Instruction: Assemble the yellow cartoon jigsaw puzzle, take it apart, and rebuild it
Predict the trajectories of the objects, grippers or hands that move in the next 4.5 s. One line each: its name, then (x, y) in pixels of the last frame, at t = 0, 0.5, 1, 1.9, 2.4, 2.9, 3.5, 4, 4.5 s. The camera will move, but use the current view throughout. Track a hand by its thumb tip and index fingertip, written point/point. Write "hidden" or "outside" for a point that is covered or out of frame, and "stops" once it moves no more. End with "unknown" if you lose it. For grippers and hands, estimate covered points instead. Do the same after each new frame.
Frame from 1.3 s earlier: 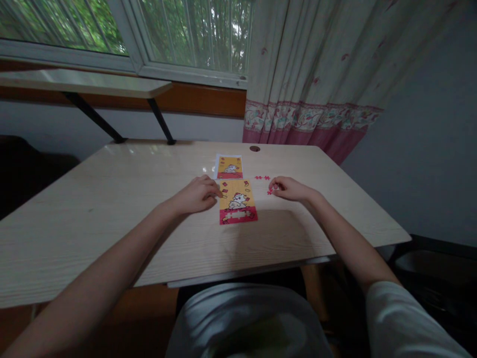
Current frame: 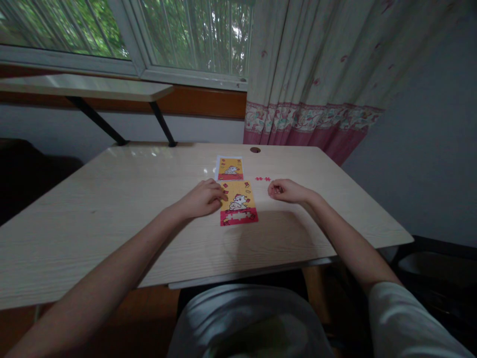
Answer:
red jigsaw piece: (271, 194) (246, 199) (245, 194) (250, 212) hidden hidden hidden hidden hidden
left hand: (219, 201)/(228, 202) (243, 202)/(243, 203) (237, 194)/(237, 197) (231, 213)/(242, 215) (233, 216)/(243, 220) (235, 216)/(243, 219) (236, 216)/(243, 219) (220, 200)/(230, 199) (216, 196)/(224, 195)
right hand: (272, 197)/(269, 195) (248, 199)/(250, 194) (250, 194)/(249, 193) (254, 214)/(254, 215) (254, 215)/(254, 214) (253, 213)/(254, 212) (254, 213)/(254, 213) (269, 184)/(266, 183) (272, 183)/(270, 180)

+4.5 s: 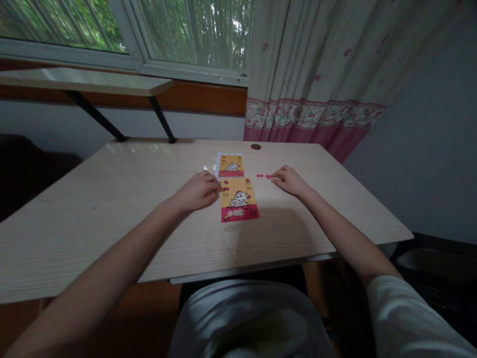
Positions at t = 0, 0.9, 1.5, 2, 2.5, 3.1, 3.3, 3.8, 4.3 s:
red jigsaw piece: (269, 176) (264, 183) (242, 194) (242, 190) (242, 190) (245, 210) (245, 210) hidden hidden
left hand: (216, 193)/(224, 192) (220, 194)/(227, 194) (241, 194)/(238, 198) (238, 191)/(236, 194) (239, 192)/(237, 195) (225, 201)/(226, 184) (225, 202)/(227, 184) (224, 207)/(226, 187) (224, 207)/(226, 187)
right hand: (272, 180)/(271, 177) (264, 185)/(266, 182) (243, 196)/(245, 192) (245, 196)/(246, 189) (245, 195)/(245, 190) (244, 215)/(244, 209) (244, 215)/(244, 209) (246, 217)/(243, 215) (246, 214)/(243, 214)

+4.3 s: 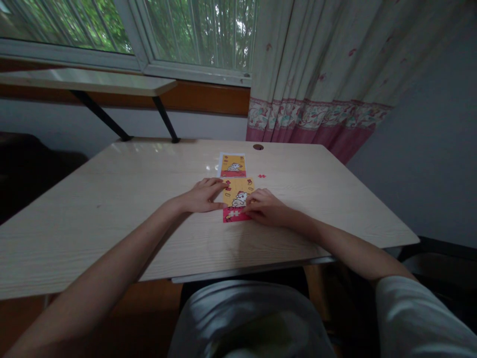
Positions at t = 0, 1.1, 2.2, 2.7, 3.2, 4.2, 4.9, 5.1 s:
red jigsaw piece: (262, 176) (269, 184) (245, 192) (244, 195) (248, 193) (243, 191) (246, 192) (248, 195)
left hand: (227, 207)/(229, 187) (227, 206)/(229, 187) (240, 197)/(241, 198) (242, 196)/(242, 197) (244, 196)/(243, 198) (239, 195)/(240, 191) (239, 196)/(240, 186) (228, 199)/(231, 179)
right hand: (249, 214)/(245, 214) (268, 184)/(269, 183) (248, 193)/(247, 187) (247, 195)/(248, 186) (247, 195)/(252, 193) (247, 193)/(246, 190) (250, 196)/(249, 191) (249, 199)/(249, 194)

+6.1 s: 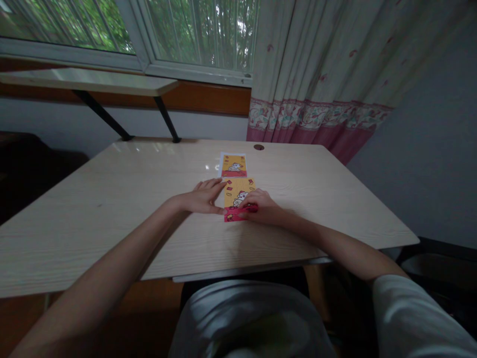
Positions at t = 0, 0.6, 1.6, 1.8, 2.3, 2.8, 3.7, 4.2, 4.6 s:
yellow cartoon jigsaw puzzle: (241, 199) (241, 199) (241, 199) (241, 199) (241, 199) (241, 199) (244, 201) (250, 198) (256, 196)
left hand: (226, 212)/(227, 182) (232, 211)/(228, 183) (240, 205)/(240, 188) (240, 205)/(240, 188) unknown
right hand: (240, 216)/(240, 210) (244, 217)/(242, 215) (248, 205)/(245, 186) (248, 205)/(245, 185) (249, 224)/(240, 199) (251, 220)/(243, 191) (259, 210)/(253, 185) unknown

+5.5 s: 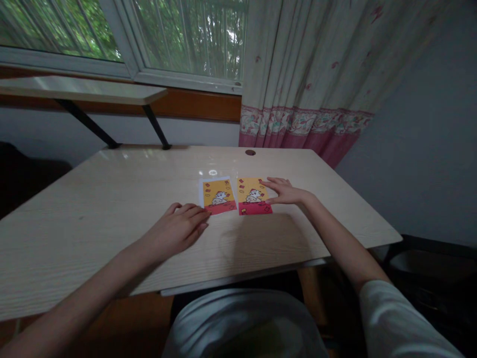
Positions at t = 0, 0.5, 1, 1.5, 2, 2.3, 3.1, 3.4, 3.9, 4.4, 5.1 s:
yellow cartoon jigsaw puzzle: (253, 196) (253, 194) (253, 195) (253, 195) (266, 194) (300, 193) (317, 193) stops
white-bordered cartoon reference sheet: (218, 195) (218, 196) (220, 197) (220, 197) (220, 197) (220, 197) (228, 197) (265, 171) (294, 167) (296, 166) (299, 165)
left hand: (206, 224)/(211, 217) (203, 206)/(203, 191) (203, 206)/(204, 190) (203, 208)/(205, 194) (203, 207)/(205, 198) (202, 207)/(206, 200) (209, 211)/(216, 201) (209, 209)/(214, 197) (208, 207)/(213, 199) (209, 206)/(214, 198) (234, 187)/(226, 176)
right hand: (266, 203)/(261, 183) (265, 201)/(262, 180) (268, 192)/(265, 180) (259, 188)/(253, 181) (263, 198)/(260, 187) (298, 197)/(292, 187) (235, 218)/(228, 203) (267, 178)/(265, 177) (302, 168)/(299, 170) (301, 164)/(297, 164) (243, 186)/(251, 175)

